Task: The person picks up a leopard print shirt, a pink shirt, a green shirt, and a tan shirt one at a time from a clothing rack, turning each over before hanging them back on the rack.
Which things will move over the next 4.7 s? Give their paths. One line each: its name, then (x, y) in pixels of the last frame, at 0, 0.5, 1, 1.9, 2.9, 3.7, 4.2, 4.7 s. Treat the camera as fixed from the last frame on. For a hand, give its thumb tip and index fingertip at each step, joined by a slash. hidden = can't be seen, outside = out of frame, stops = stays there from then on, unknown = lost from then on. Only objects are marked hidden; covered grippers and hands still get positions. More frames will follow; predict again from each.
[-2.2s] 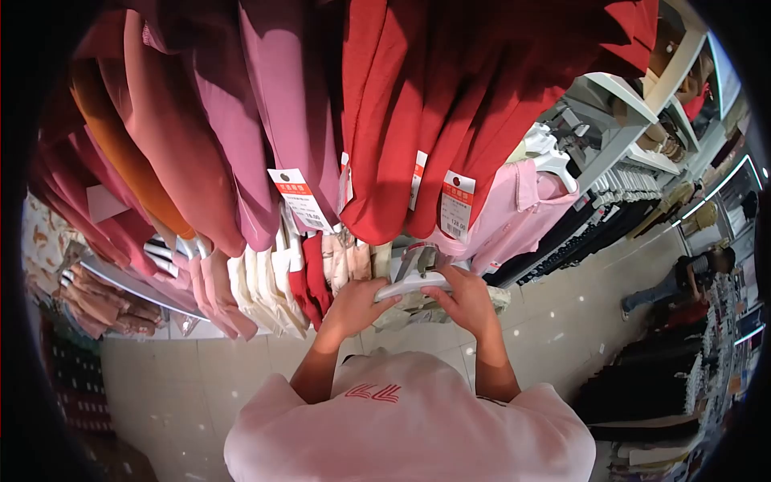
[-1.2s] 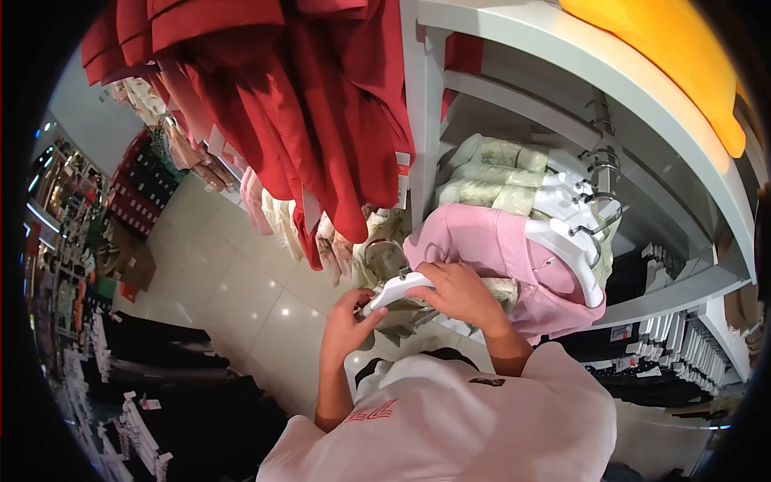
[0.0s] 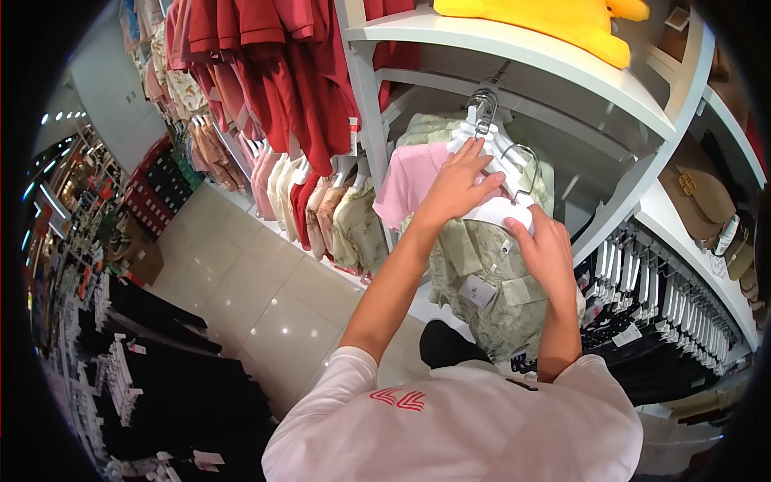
light green patterned shirt on white hanger: (494, 277) (483, 229) (489, 228) (500, 218) (502, 227) stops
pink collared shirt on white hanger: (412, 181) (425, 150) (425, 150) (608, 316) (330, 277) (419, 294) (413, 273) (394, 289)
left hand: (500, 181)/(490, 158) (480, 159)/(461, 142) (473, 154)/(466, 150) (484, 136)/(480, 138) (259, 326)/(263, 319) (352, 380)/(363, 348) (309, 332)/(306, 313) (256, 333)/(269, 326)
right hand: (511, 220)/(527, 222) (473, 173)/(483, 173) (491, 187)/(497, 177) (676, 342)/(684, 325) (388, 197)/(381, 181) (345, 192)/(332, 201) (387, 180)/(348, 213) (373, 184)/(334, 216)

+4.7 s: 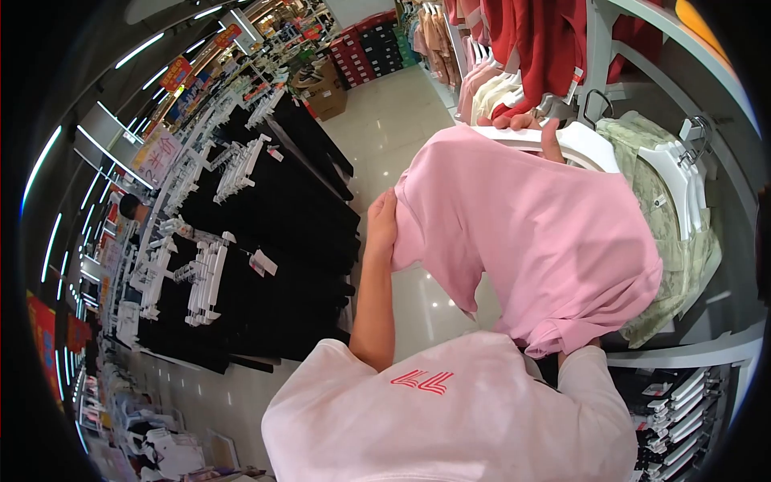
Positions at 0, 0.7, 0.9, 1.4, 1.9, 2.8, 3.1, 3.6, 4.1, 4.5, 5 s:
pink collared shirt on white hanger: (530, 235) (475, 218) (469, 195) (459, 164) (464, 177) (467, 244) (571, 287) (551, 252) (457, 257) (451, 215) (416, 135)
left hand: (388, 186)/(404, 189) (426, 176)/(419, 152) (397, 139)/(393, 118) (385, 91)/(386, 72) (391, 114)/(389, 95) (465, 247)/(473, 206) (473, 192)/(450, 151) (463, 205)/(470, 206) (383, 261)/(403, 264) (414, 230)/(416, 230) (378, 169)/(381, 170)
right hand: (570, 121)/(520, 125) (517, 157)/(529, 130) (541, 167)/(542, 145) (476, 222)/(475, 211) (507, 211)/(496, 213) (515, 185)/(508, 162) (549, 153)/(519, 146) (538, 159)/(510, 128) (495, 215)/(496, 181) (475, 202)/(490, 177) (440, 119)/(450, 106)

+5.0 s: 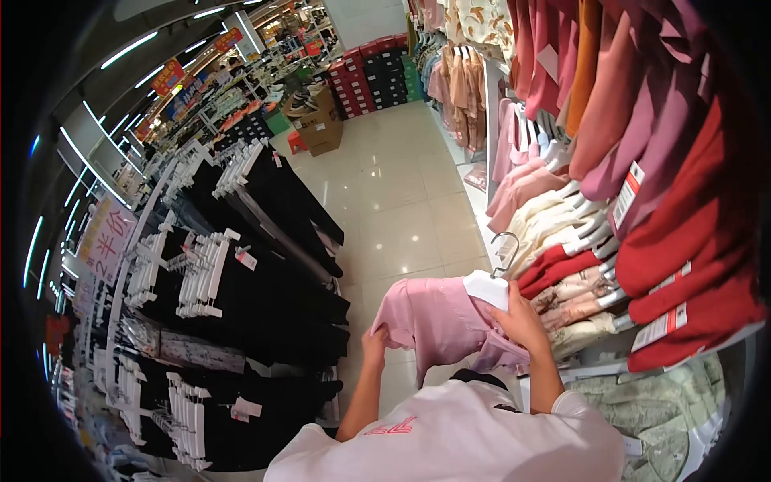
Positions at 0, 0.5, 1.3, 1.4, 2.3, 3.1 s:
pink collared shirt on white hanger: (448, 319) (437, 205) (483, 140) (489, 139) (454, 66) hidden
left hand: (385, 327)/(388, 324) (403, 239)/(406, 241) (456, 145)/(458, 146) (454, 145)/(456, 146) (421, 113)/(424, 115) (381, 84)/(383, 86)
right hand: (490, 308)/(506, 280) (468, 200)/(482, 187) (505, 127)/(517, 126) (510, 132)/(520, 130) (424, 65)/(426, 65) (383, 67)/(385, 68)

